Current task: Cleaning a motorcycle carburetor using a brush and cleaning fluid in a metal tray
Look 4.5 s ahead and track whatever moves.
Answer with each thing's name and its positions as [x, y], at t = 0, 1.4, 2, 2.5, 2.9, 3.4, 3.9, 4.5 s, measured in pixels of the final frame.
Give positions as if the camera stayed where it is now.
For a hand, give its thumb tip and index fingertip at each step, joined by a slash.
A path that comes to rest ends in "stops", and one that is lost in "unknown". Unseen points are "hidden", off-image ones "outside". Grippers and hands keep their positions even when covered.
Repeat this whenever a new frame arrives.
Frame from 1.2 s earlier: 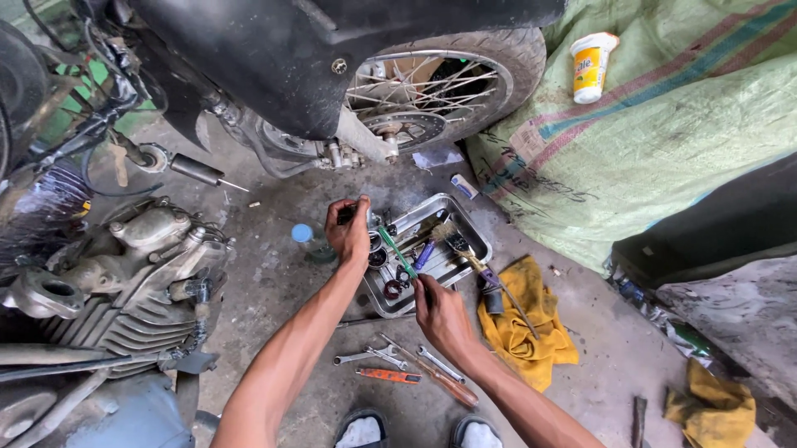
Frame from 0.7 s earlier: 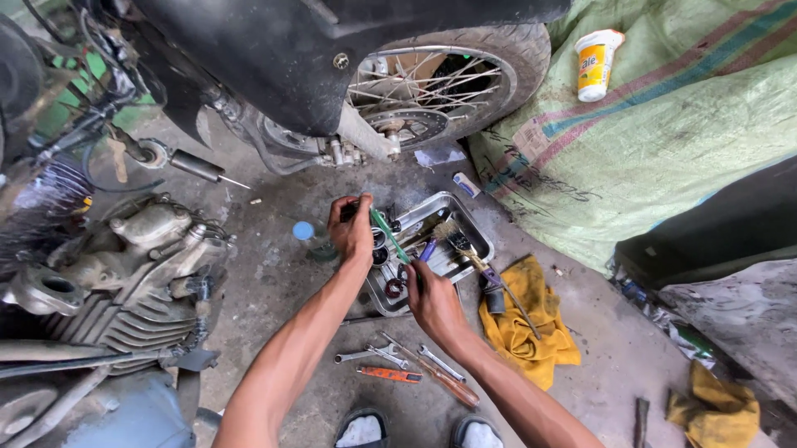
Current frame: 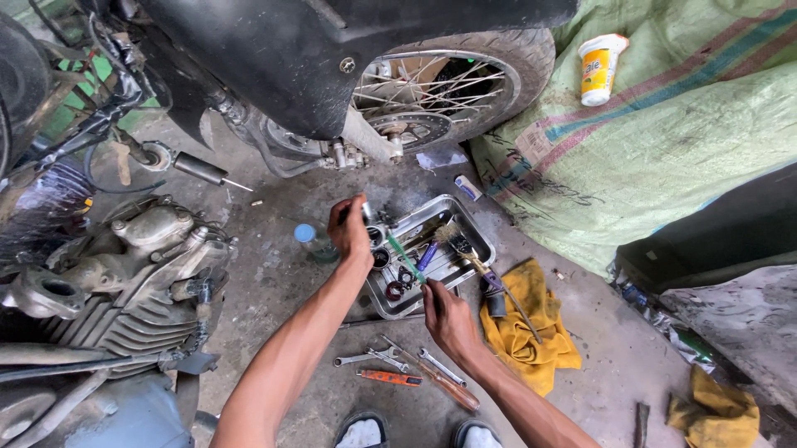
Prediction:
green toothbrush: [405, 259] [400, 242] [420, 226] [398, 247] [392, 242] [448, 247] [445, 239] [400, 247]
left hand: [366, 195]/[359, 202] [374, 203]/[368, 214] [366, 192]/[362, 196] [356, 190]/[355, 195] [364, 203]/[361, 207] [356, 190]/[352, 194] [372, 194]/[368, 198] [351, 207]/[358, 222]
right hand: [423, 290]/[420, 286] [414, 273]/[410, 276] [432, 263]/[424, 263] [414, 279]/[413, 282] [409, 274]/[410, 279] [452, 270]/[459, 269] [445, 254]/[444, 254] [418, 286]/[418, 262]

